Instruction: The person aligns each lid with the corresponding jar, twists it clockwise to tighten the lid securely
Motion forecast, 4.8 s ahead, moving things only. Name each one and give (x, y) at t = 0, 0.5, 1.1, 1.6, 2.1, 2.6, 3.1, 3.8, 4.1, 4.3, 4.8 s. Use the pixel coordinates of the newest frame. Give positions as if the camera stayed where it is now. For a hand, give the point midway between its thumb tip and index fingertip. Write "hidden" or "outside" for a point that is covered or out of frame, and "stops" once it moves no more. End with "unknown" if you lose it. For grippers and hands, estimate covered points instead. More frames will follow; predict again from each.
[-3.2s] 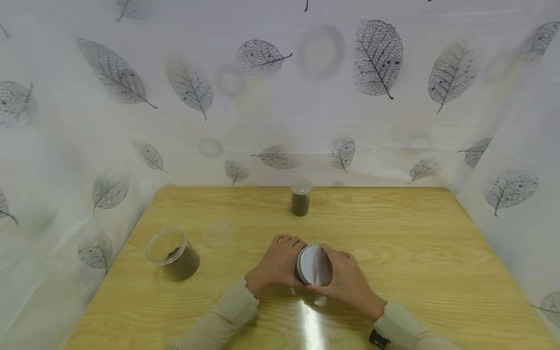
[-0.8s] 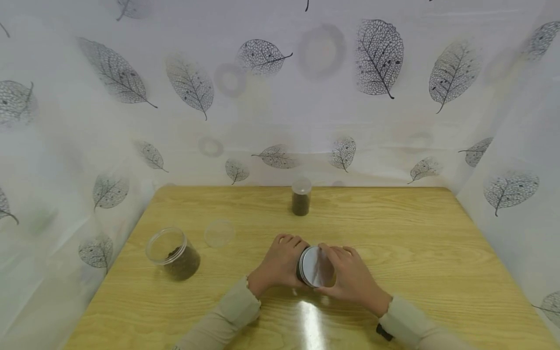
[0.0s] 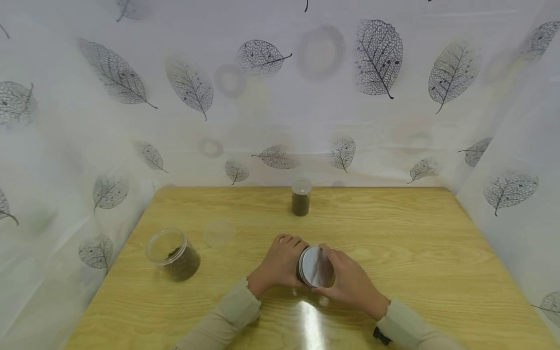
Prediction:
round silver metal lid: (318, 266) (317, 266) (320, 251) (354, 231) (385, 226) (402, 228) (408, 232) stops
short wide jar with dark contents: (301, 268) (300, 268) (314, 264) (350, 242) (381, 237) (396, 240) (403, 244) stops
left hand: (310, 269) (309, 269) (316, 260) (353, 240) (383, 234) (393, 237) (396, 239) (392, 236) (383, 237) (368, 233) (294, 217)
right hand: (317, 269) (319, 268) (323, 259) (356, 240) (387, 232) (403, 234) (413, 237) (417, 240) (415, 234) (405, 229) (366, 230)

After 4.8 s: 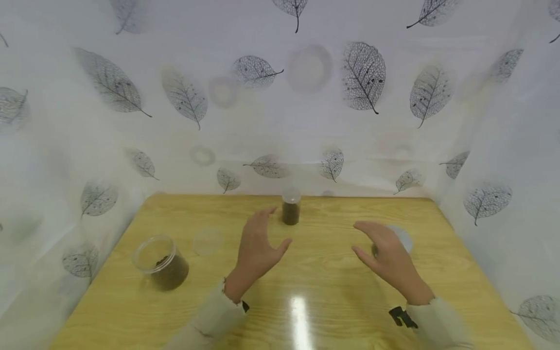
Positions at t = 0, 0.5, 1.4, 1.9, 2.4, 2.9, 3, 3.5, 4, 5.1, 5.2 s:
clear plastic lid: (208, 240) (208, 240) (208, 240) (208, 240) (209, 243) (218, 246) (218, 246) (221, 248) stops
left hand: (284, 224) (207, 230) (152, 248) (152, 252) (155, 257) (157, 259) stops
right hand: (353, 236) (314, 232) (232, 238) (215, 249) (217, 253) (222, 250) (222, 251) (211, 253) (213, 251) stops

